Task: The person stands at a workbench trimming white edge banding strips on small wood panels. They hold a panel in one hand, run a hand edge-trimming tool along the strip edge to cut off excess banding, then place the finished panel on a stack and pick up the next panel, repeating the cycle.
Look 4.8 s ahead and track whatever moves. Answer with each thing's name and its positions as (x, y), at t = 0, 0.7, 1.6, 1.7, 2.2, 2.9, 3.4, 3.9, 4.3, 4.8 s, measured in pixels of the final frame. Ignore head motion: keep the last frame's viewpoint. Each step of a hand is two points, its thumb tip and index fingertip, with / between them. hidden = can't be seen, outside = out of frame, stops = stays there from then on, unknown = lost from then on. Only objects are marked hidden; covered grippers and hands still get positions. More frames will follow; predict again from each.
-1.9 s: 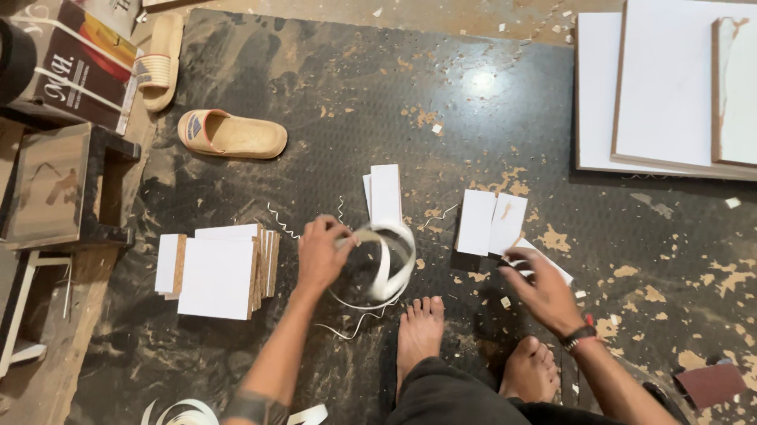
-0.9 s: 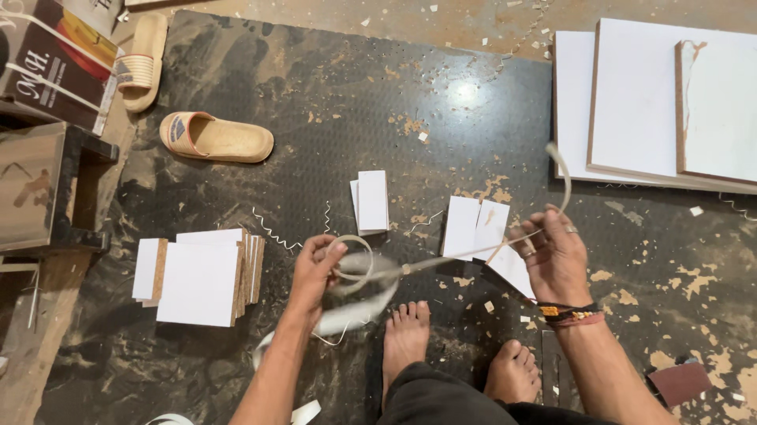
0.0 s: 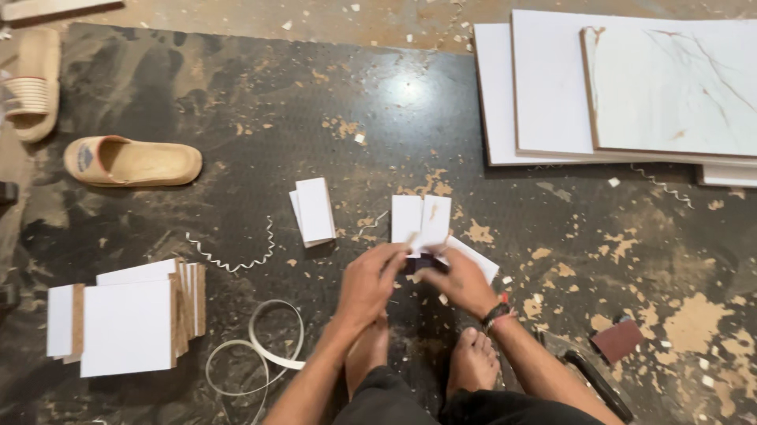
white edge banding strip: (263, 352) (290, 355) (279, 294) (279, 294) (273, 307) (265, 316) (262, 322) (257, 326) (256, 331) (252, 336)
small white wood panel: (474, 260) (469, 275) (450, 262) (450, 263) (449, 261) (450, 260) (449, 258) (433, 258) (419, 258) (422, 258)
clothes iron with black handle: (588, 380) (588, 380) (588, 380) (588, 380) (588, 380) (572, 373) (532, 323) (467, 261) (445, 259) (442, 259)
left hand: (402, 257)/(403, 246) (414, 284)/(408, 270) (441, 265)/(445, 251) (441, 266)/(445, 250) (439, 266)/(439, 252) (441, 264)/(440, 254) (442, 262)/(441, 252) (438, 262)/(438, 249) (424, 255)/(423, 250) (431, 252)/(427, 253)
right hand: (425, 274)/(431, 250) (463, 284)/(479, 262) (455, 267)/(458, 249) (454, 266)/(457, 249) (457, 264)/(458, 251) (590, 361)/(595, 371) (544, 302)/(545, 307) (482, 231)/(497, 222) (460, 229)/(479, 218) (464, 230)/(483, 222)

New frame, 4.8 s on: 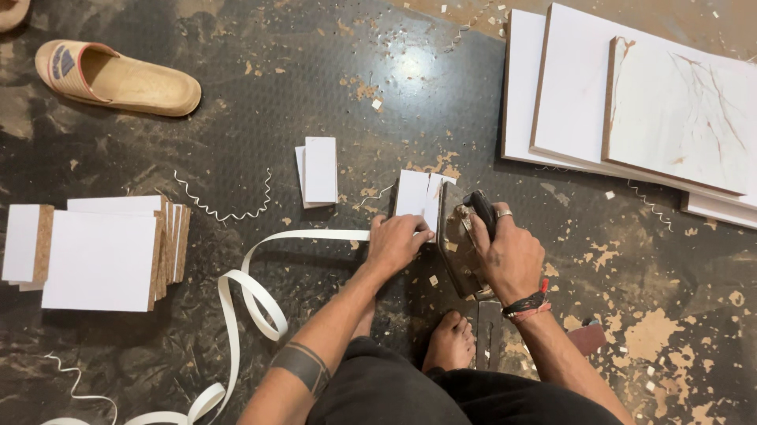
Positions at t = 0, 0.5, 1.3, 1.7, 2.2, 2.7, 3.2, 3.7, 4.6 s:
white edge banding strip: (246, 289) (246, 288) (254, 309) (255, 304) (248, 289) stops
small white wood panel: (423, 237) (425, 238) (425, 240) (425, 239) (425, 238) (430, 237) (453, 240) stops
clothes iron with black handle: (466, 240) (466, 241) (469, 244) (471, 243) (475, 242) (482, 241) (536, 270) (544, 362) (579, 348)
left hand: (431, 232)/(426, 234) (431, 231)/(425, 233) (427, 243)/(428, 241) (416, 264)/(416, 246) (429, 244)/(433, 224) (433, 243)/(435, 226) (434, 245)/(437, 229) stops
right hand: (474, 216)/(493, 211) (477, 216)/(496, 211) (475, 215)/(494, 212) (475, 215)/(494, 209) (474, 216)/(494, 211) (479, 217)/(498, 212) (537, 260)/(545, 258) (541, 363)/(553, 356) (460, 246)/(462, 235)

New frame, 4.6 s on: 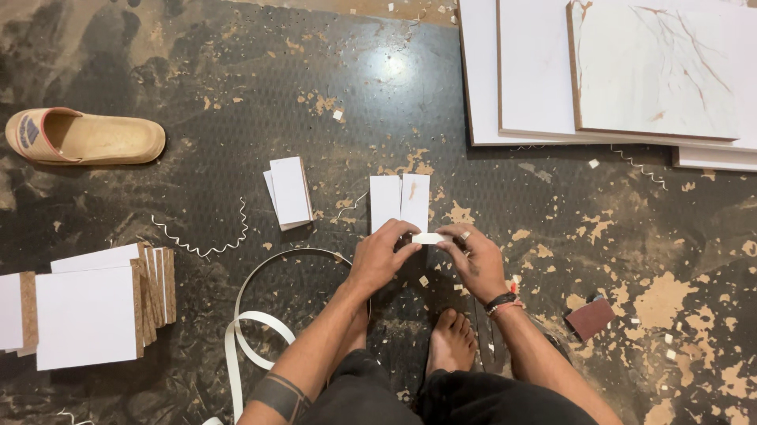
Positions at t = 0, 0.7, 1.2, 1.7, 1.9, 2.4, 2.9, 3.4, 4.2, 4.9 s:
small white wood panel: (428, 238) (418, 247) (418, 249) (436, 252) (435, 250) (444, 251) (442, 250) (443, 250) (440, 253) (359, 225)
left hand: (419, 247)/(417, 232) (418, 263)/(418, 252) (417, 262)/(415, 262) (425, 257)/(427, 245) (423, 257)/(426, 244) (425, 254)/(430, 241) (425, 256)/(430, 242) (427, 255)/(432, 240) (429, 258)/(434, 245) (353, 236)/(341, 212)
right hand: (440, 244)/(442, 232) (398, 221)/(417, 234) (398, 219)/(415, 232) (428, 212)/(433, 235) (432, 200)/(427, 228) (473, 224)/(455, 237) (460, 251)/(467, 258) (470, 251)/(470, 257) (440, 213)/(446, 222) (452, 258)/(453, 249)

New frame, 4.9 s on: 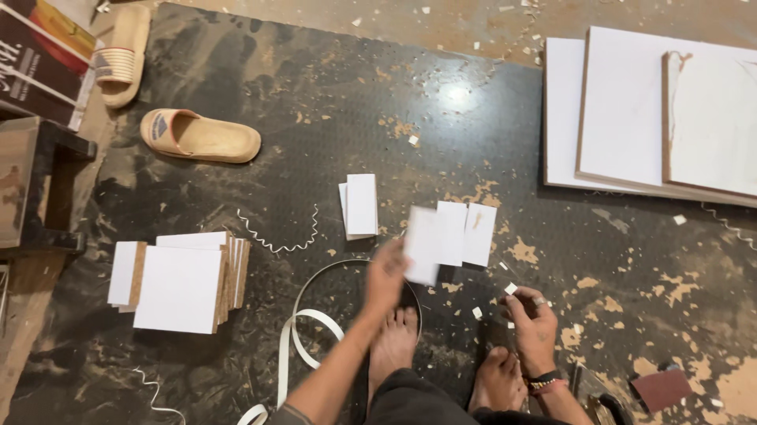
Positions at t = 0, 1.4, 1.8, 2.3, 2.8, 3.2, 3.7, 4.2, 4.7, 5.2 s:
white edge banding strip: (295, 316) (281, 322) (281, 336) (316, 331) (344, 302) (345, 305) (350, 304) (348, 303) (346, 309) (344, 313)
small white wood panel: (422, 246) (355, 191) stops
small white wood panel: (451, 233) (452, 239) (452, 237) (493, 277) stops
left hand: (414, 255)/(405, 231) (422, 318)/(426, 312) (412, 281)/(410, 276) (441, 256)/(437, 247) (478, 273)/(483, 257) (476, 275)/(482, 262) (478, 277)/(481, 261) (473, 279)/(473, 266) stops
right hand: (510, 294)/(511, 286) (466, 277)/(458, 251) (470, 270)/(457, 242) (514, 287)/(512, 266) (502, 282)/(514, 257) (497, 283)/(503, 260) (494, 282)/(501, 268) (494, 282)/(499, 267) (610, 376)/(621, 368) (609, 375)/(605, 382)

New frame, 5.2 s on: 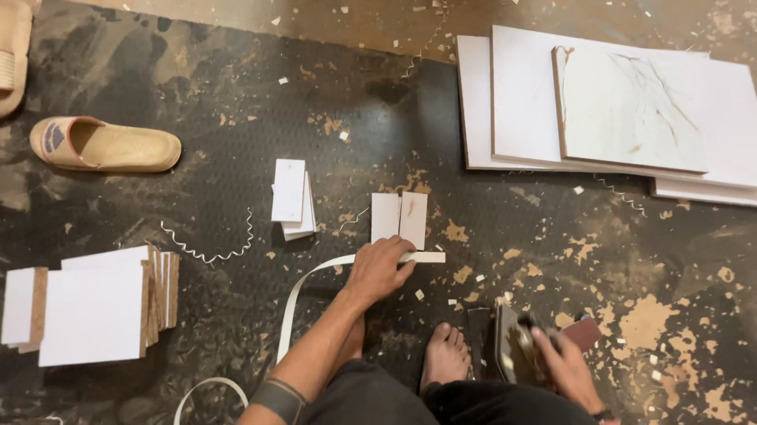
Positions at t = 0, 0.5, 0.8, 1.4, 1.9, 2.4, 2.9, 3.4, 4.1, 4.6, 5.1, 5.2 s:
white edge banding strip: (289, 313) (288, 311) (286, 315) (286, 325) (281, 331) (279, 335) (292, 325) (296, 311) (257, 336) stops
small white wood panel: (426, 257) (415, 257) (408, 254) (399, 257) stops
clothes iron with black handle: (523, 347) (453, 257) (443, 251) (424, 254) (420, 258) (418, 257) (419, 259) (424, 259) (429, 256) (429, 255) stops
left hand: (412, 261)/(411, 251) (412, 262)/(411, 251) (411, 260)/(410, 248) (402, 255)/(396, 252) (406, 255)/(399, 253) (407, 253)/(400, 252) (409, 250)/(401, 250) (400, 259)/(395, 260) (398, 264)/(403, 242) stops
right hand: (537, 332)/(535, 339) (470, 232)/(479, 230) (455, 228)/(469, 225) (440, 225)/(456, 221) stops

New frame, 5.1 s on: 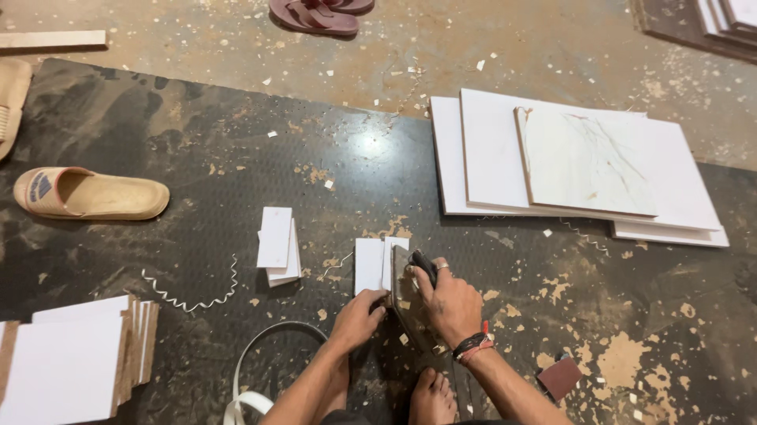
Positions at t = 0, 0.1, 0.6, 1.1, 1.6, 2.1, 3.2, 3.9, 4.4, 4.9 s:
small white wood panel: (383, 301) (384, 301) (385, 301) (385, 301) (409, 305) (408, 303) (384, 315) (394, 313) (402, 319) (411, 315)
clothes iron with black handle: (416, 296) (417, 296) (417, 297) (416, 298) (482, 330) (532, 421) hidden hidden hidden (536, 419)
left hand: (384, 307)/(385, 289) (386, 309)/(386, 288) (388, 308)/(389, 288) (386, 309)/(387, 292) (389, 314)/(390, 295) (395, 308)/(393, 298) (383, 318)/(380, 311) (387, 323)/(386, 314) (390, 324)/(394, 309) (392, 321)/(396, 307)
right hand: (419, 271)/(438, 264) (419, 271)/(439, 264) (422, 270)/(440, 265) (419, 271)/(436, 268) (490, 316)/(500, 317) (530, 411)/(543, 412) (365, 293)/(384, 302) (385, 292)/(397, 305) (405, 273)/(392, 294) (440, 306)/(428, 312)

